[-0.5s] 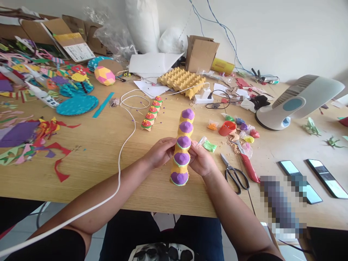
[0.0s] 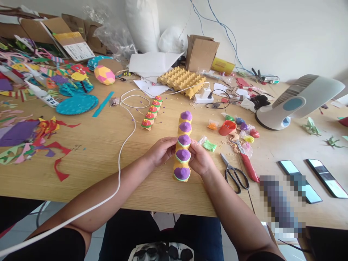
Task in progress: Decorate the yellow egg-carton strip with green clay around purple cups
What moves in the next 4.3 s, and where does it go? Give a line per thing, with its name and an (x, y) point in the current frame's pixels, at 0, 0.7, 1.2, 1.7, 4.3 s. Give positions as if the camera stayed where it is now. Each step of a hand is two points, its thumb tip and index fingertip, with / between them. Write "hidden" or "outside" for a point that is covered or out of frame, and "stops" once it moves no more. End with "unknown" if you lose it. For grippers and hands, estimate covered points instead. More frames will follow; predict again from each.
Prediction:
right hand: (190, 140)/(189, 143) (189, 141)/(188, 142) (190, 142)/(188, 144) (189, 143)/(189, 146) (192, 140)/(195, 151)

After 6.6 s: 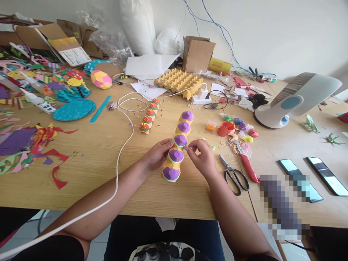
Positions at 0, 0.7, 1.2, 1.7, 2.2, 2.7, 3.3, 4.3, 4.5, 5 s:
thin blue sculpting tool: (186, 147) (187, 148) (186, 148) (187, 146) (187, 147) (187, 148) (189, 144) hidden hidden (194, 143)
left hand: (175, 141)/(178, 146) (175, 142)/(178, 147) (175, 142)/(178, 148) (176, 142)/(178, 149) (174, 141)/(176, 146) (175, 143)/(177, 147) (177, 146)/(177, 143) (175, 143)/(178, 147) (176, 143)/(178, 150) (177, 147)/(176, 153)

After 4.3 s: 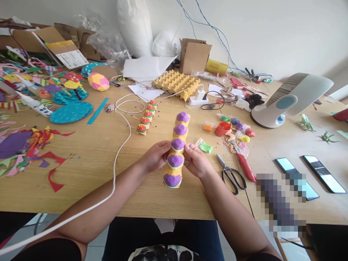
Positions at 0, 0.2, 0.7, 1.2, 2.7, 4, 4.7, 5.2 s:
thin blue sculpting tool: hidden hidden (190, 144) (187, 145) (189, 157) (189, 157) (189, 157) hidden
small bag of light green clay: (204, 146) (204, 146) (204, 146) (204, 146) (204, 146) (204, 146) (193, 147) (191, 153)
left hand: (171, 143)/(175, 147) (172, 144)/(175, 150) (174, 148)/(173, 153) (167, 148)/(172, 145) (164, 148)/(172, 141) (167, 150)/(175, 142) (177, 149)/(179, 143) (176, 150)/(177, 148)
right hand: (186, 145)/(188, 152) (186, 145)/(190, 153) (187, 144)/(188, 153) (192, 148)/(189, 145) (197, 150)/(194, 141) (206, 150)/(209, 145) (189, 147)/(189, 143) (187, 148)/(185, 154)

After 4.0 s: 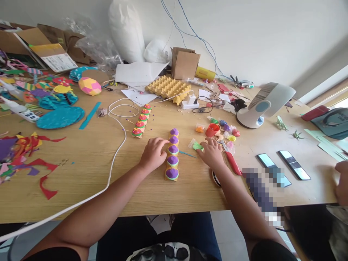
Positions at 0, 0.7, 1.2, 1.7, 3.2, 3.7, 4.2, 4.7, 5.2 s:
small bag of light green clay: (196, 146) (187, 146) (185, 151) stops
left hand: (162, 151)/(170, 143) (172, 149)/(173, 144) (172, 150)/(172, 148) (170, 150)/(174, 147) (172, 151)/(171, 152) (171, 153)/(172, 155) (172, 154)/(173, 155) (176, 157)/(175, 155) (173, 155)/(174, 155)
right hand: (199, 149)/(200, 145) (183, 148)/(182, 143) (181, 148)/(180, 153) (180, 150)/(182, 156) (175, 159)/(174, 151) (173, 164)/(172, 148) (173, 164)/(174, 148) (173, 164)/(174, 147) (173, 161)/(176, 148)

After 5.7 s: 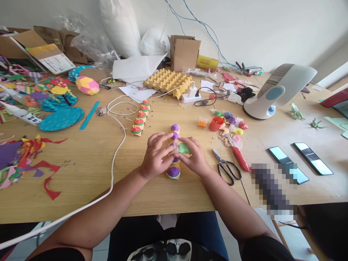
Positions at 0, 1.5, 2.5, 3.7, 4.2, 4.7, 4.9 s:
right hand: (174, 155)/(177, 140) (176, 152)/(174, 143) (183, 151)/(181, 149) (180, 152)/(178, 154) (174, 158)/(173, 147) (177, 153)/(177, 152) (177, 152)/(177, 151)

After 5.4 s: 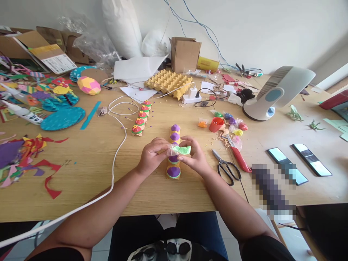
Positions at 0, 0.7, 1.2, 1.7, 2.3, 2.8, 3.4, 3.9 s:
right hand: (177, 159)/(180, 139) (179, 153)/(182, 152) (180, 152)/(178, 148) (179, 150)/(181, 149) (179, 148)/(182, 147) (179, 149)/(180, 149) (179, 151)/(180, 151) (180, 149)/(181, 148)

